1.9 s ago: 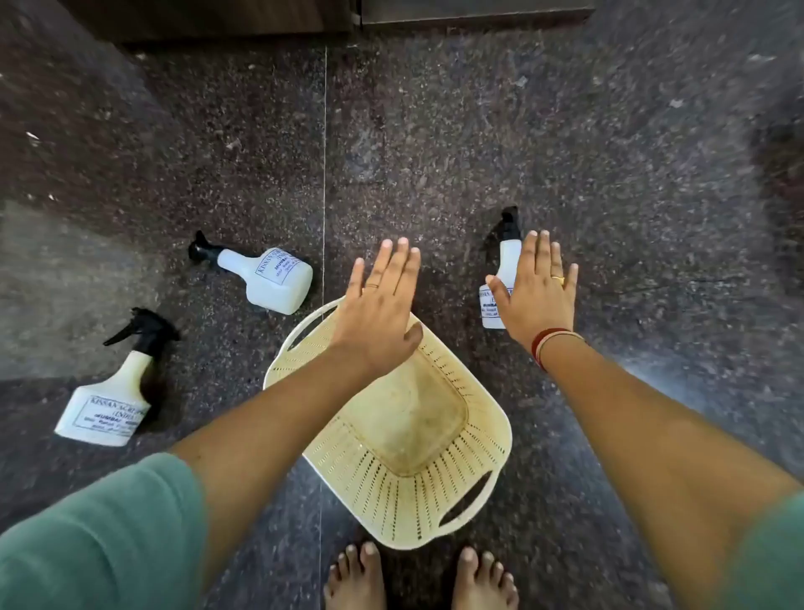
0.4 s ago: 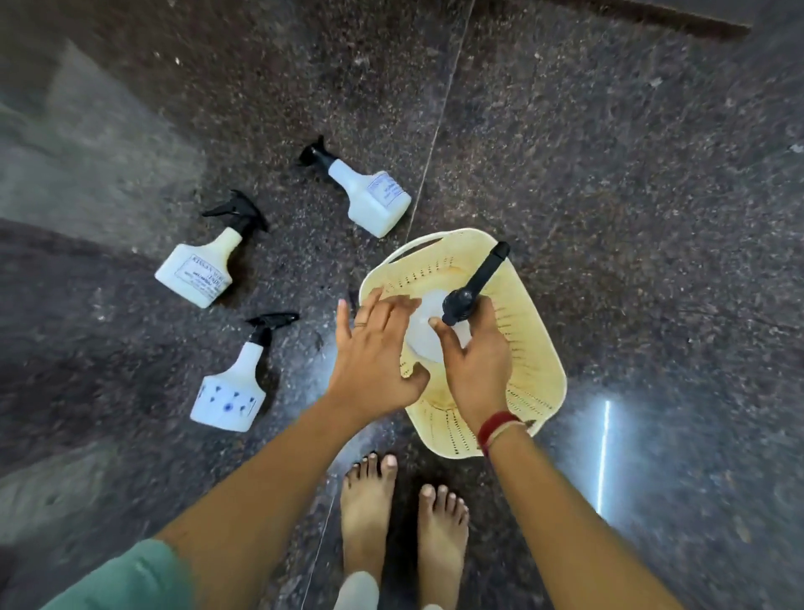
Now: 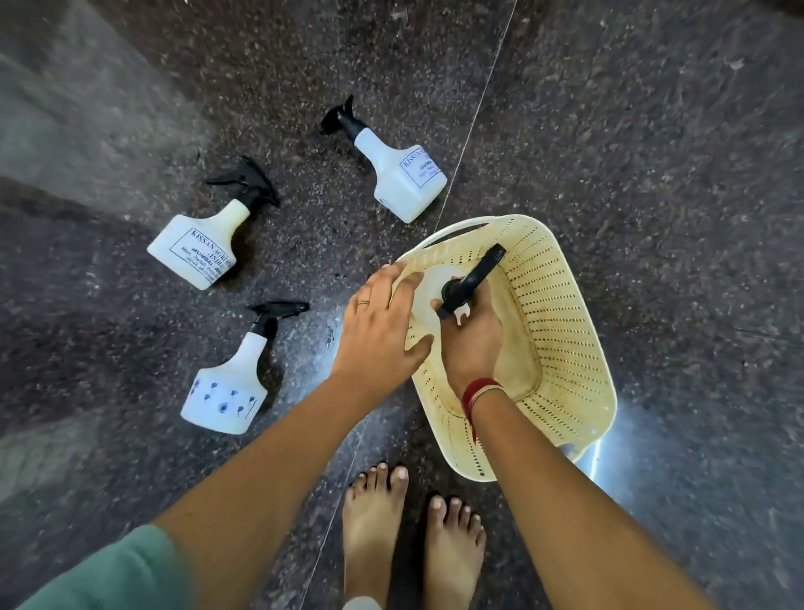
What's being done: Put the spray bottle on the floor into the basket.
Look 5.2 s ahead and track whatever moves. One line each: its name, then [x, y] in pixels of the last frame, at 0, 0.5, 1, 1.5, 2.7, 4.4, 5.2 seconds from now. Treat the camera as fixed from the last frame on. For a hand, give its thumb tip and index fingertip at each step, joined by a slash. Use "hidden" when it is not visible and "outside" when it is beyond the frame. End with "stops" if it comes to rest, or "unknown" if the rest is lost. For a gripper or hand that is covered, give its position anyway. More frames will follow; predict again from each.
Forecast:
white spray bottle with text label: [401, 174] [401, 174] [401, 174] [401, 174] [508, 100] [514, 277] [516, 286]
white spray bottle with blue flower print: [231, 387] [231, 387] [231, 387] [231, 387] [219, 394] [321, 401] [430, 410]
left hand: [428, 339]/[415, 277] [440, 304]/[433, 255] [448, 295]/[444, 274] [310, 284]/[279, 251] [280, 361]/[254, 330] [360, 451]/[360, 446] [466, 429]/[458, 384]
right hand: [440, 308]/[451, 288] [437, 307]/[449, 284] [438, 300]/[455, 278] [478, 203]/[494, 161] [495, 54]/[531, 6] [525, 246]/[514, 265] [549, 299]/[575, 272]

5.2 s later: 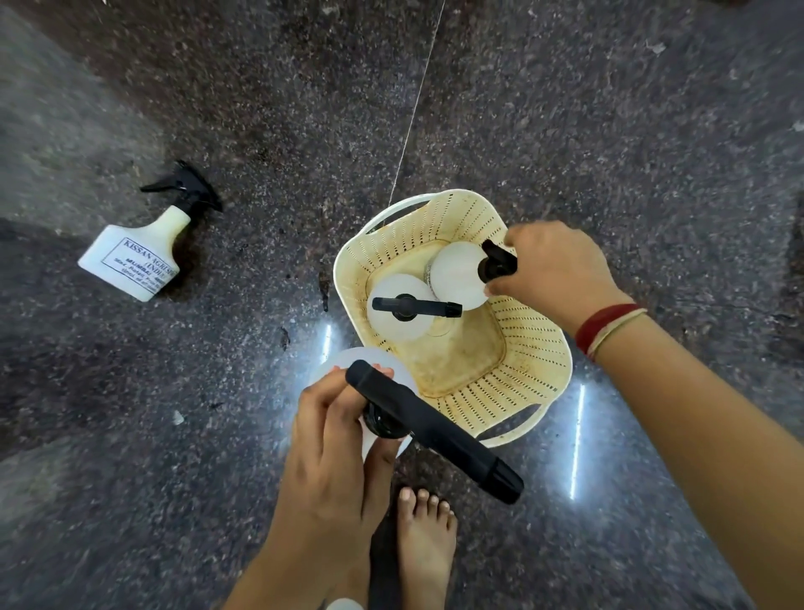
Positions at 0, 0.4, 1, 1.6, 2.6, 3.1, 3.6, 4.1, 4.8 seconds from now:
white spray bottle with text label: [462, 274] [450, 260] stops
white spray bottle with blue flower print: [371, 402] [453, 399] [458, 373] [443, 369] [445, 369] [445, 369] [445, 369] [444, 371] [436, 373]
white spray bottle with yellowish neck and text label: [141, 252] [141, 252] [141, 252] [141, 252] [140, 232] [334, 254] [620, 332] [528, 357] [501, 344]
left hand: [389, 416]/[385, 373] [488, 435]/[489, 387] [484, 390]/[456, 370] [430, 390]/[437, 360] [173, 264]/[112, 224] [371, 312]/[306, 217] [546, 410]/[513, 258] [464, 395]/[457, 374] [447, 408]/[444, 386]
right hand: [489, 284]/[512, 255] [502, 239]/[486, 247] [482, 438]/[468, 361] [487, 380]/[462, 361] [202, 240]/[200, 180] [355, 86]/[407, 76] [756, 290]/[767, 306] [554, 358]/[578, 359] [531, 330]/[551, 310]

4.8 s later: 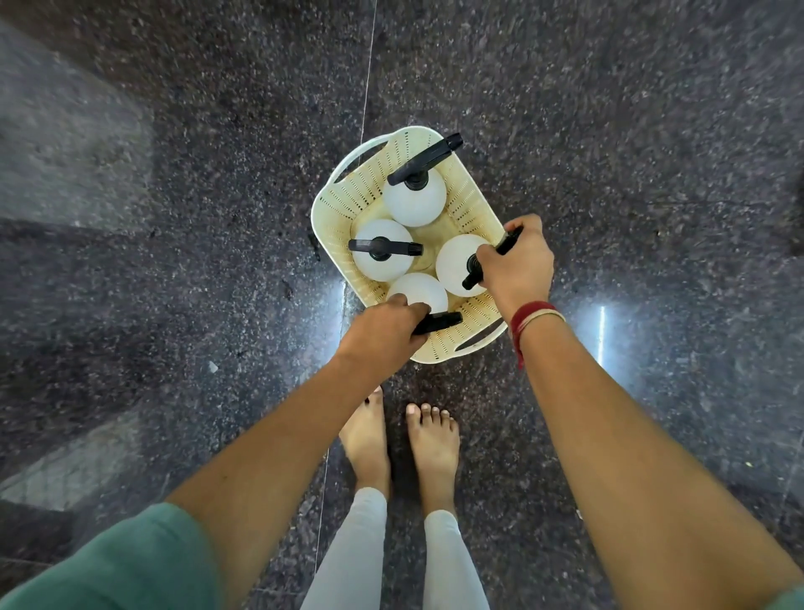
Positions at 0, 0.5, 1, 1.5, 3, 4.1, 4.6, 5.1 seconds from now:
white spray bottle with text label: [382, 249] [382, 249] [382, 249] [384, 250] [386, 254] [397, 257] stops
white spray bottle with yellowish neck and text label: [466, 265] [453, 252] [455, 256] [441, 256] [453, 254] [449, 254] [454, 249] [454, 249]
left hand: [424, 325]/[421, 308] [431, 318]/[423, 308] [418, 294]/[390, 268] [397, 250]/[366, 254] [434, 317]/[412, 314] [401, 228]/[368, 241] [408, 226]/[364, 214] [381, 245]/[367, 240]
right hand: [488, 249]/[505, 229] [470, 238]/[483, 216] [461, 210]/[506, 207] [412, 157]/[438, 164] [465, 242]/[473, 246] [461, 239]/[473, 241] [409, 330]/[447, 330] [426, 307]/[436, 307]

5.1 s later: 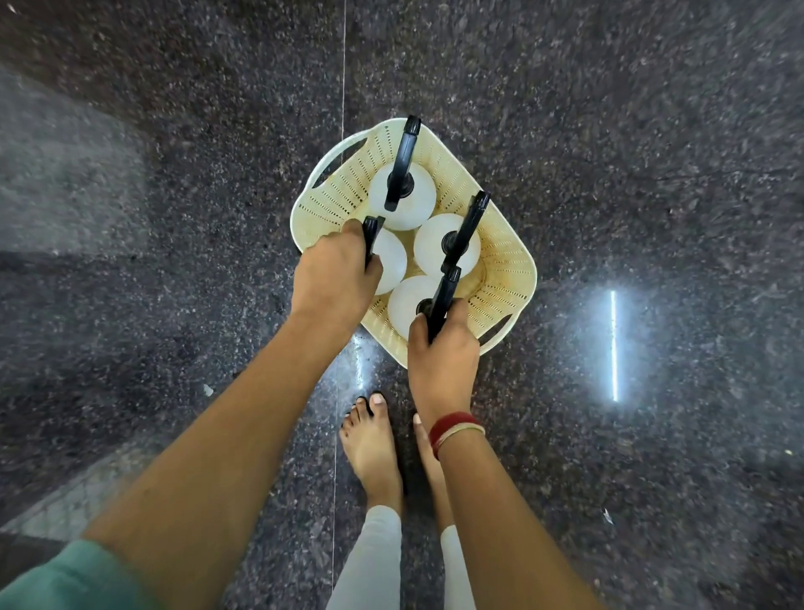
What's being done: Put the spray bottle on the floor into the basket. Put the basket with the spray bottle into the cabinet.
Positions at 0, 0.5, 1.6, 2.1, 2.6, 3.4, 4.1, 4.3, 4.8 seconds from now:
white spray bottle with text label: [383, 258] [380, 256] [375, 285] [393, 295] [372, 230] outside outside outside outside
white spray bottle with text label: [402, 194] [402, 194] [386, 215] [375, 227] [316, 113] outside outside outside outside
white spray bottle with blue flower print: [418, 306] [419, 308] [432, 324] [458, 311] [482, 236] outside outside outside outside
white spray bottle with yellowish neck and text label: [447, 245] [447, 245] [443, 255] [443, 244] [434, 129] outside outside outside outside
cream plastic basket: [413, 244] [413, 244] [415, 273] [424, 272] [412, 188] outside outside outside outside
left hand: [368, 250]/[352, 246] [389, 258]/[348, 249] [309, 253]/[302, 252] unknown
right hand: [422, 313]/[433, 313] [395, 320]/[432, 313] [473, 325]/[485, 316] [512, 304]/[515, 298] [577, 204]/[567, 194] outside outside outside outside

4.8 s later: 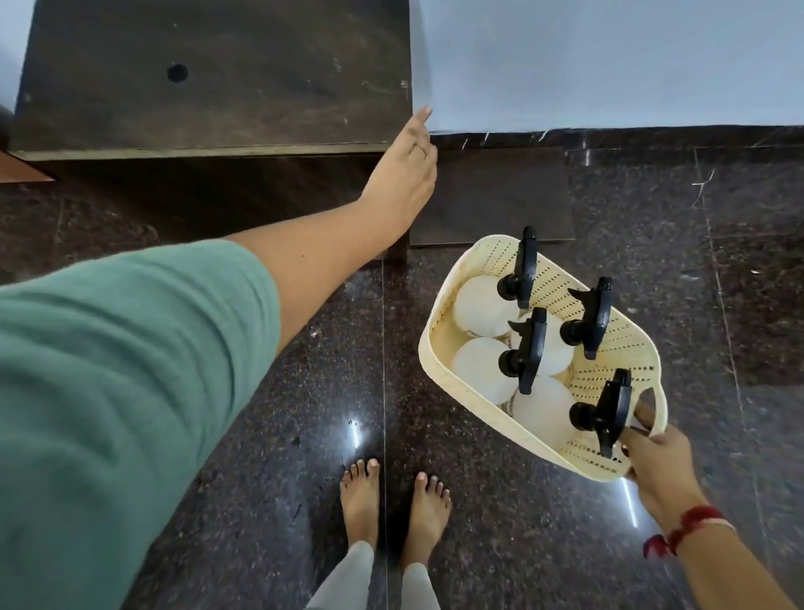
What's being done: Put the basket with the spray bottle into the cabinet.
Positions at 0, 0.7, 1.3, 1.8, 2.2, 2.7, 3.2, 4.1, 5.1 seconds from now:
white spray bottle with text label: [490, 369] [464, 372] [337, 360] [296, 346] [284, 322] [275, 271] [284, 242] [284, 185] [246, 188]
white spray bottle with text label: [490, 302] [454, 313] [305, 305] [260, 297] [250, 273] [249, 241] [258, 215] [261, 162] [228, 163]
white spray bottle with blue flower print: [553, 413] [531, 410] [413, 372] [371, 353] [357, 330] [325, 271] [329, 238] [328, 183] [307, 185]
white spray bottle with yellowish neck and text label: [549, 341] [518, 344] [382, 315] [336, 299] [324, 276] [299, 240] [303, 209] [305, 160] [288, 161]
cream plastic basket: [540, 358] [513, 361] [378, 331] [334, 316] [320, 293] [294, 250] [299, 221] [300, 174] [283, 179]
dark brown cabinet door: [239, 201] [222, 289] [151, 321] [87, 338] [85, 300] stops
left hand: [407, 194]/[418, 152] [345, 343]/[339, 340] [133, 440]/[149, 386] [16, 441]/outside [161, 341]/[148, 331] [221, 270]/[219, 264] [233, 245]/[231, 242] [233, 187]/[222, 180] [134, 269]/[82, 235]
right hand: [608, 430]/[607, 407] [582, 425]/[583, 404] [450, 372]/[445, 345] [402, 347]/[399, 327] [385, 320]/[383, 305] [363, 258]/[362, 252] [362, 222]/[360, 212] [355, 172]/[356, 161] [174, 243]/[175, 204]

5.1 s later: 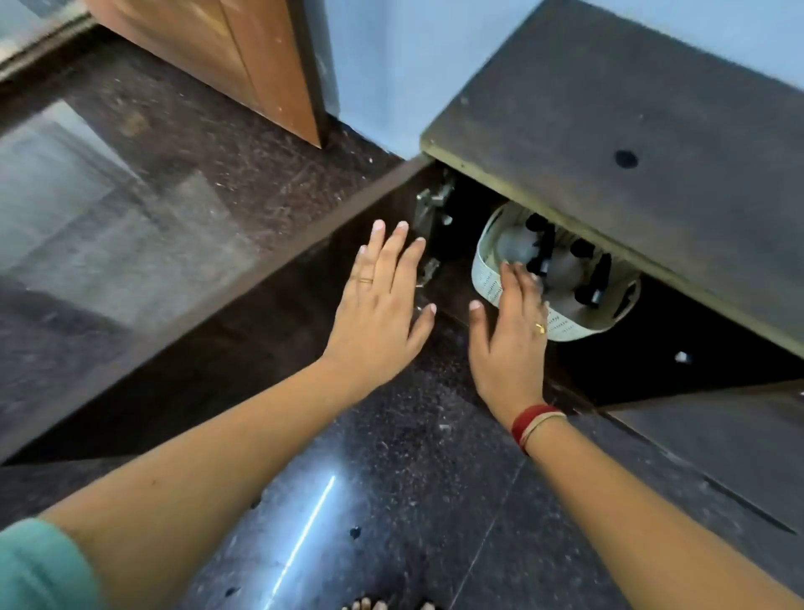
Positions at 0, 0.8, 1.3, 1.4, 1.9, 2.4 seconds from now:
dark brown cabinet door: [245, 340] [259, 321] [348, 383] [388, 398] [504, 321] [596, 315]
left hand: [428, 302]/[411, 240] [223, 346]/[184, 292] [324, 437]/[289, 466] [380, 455]/[343, 482] [609, 456]/[570, 448] [555, 406]/[575, 304]
right hand: [479, 299]/[505, 262] [262, 293]/[278, 241] [326, 342]/[354, 328] [376, 353]/[380, 338] [583, 379]/[541, 316] [628, 395]/[634, 313]

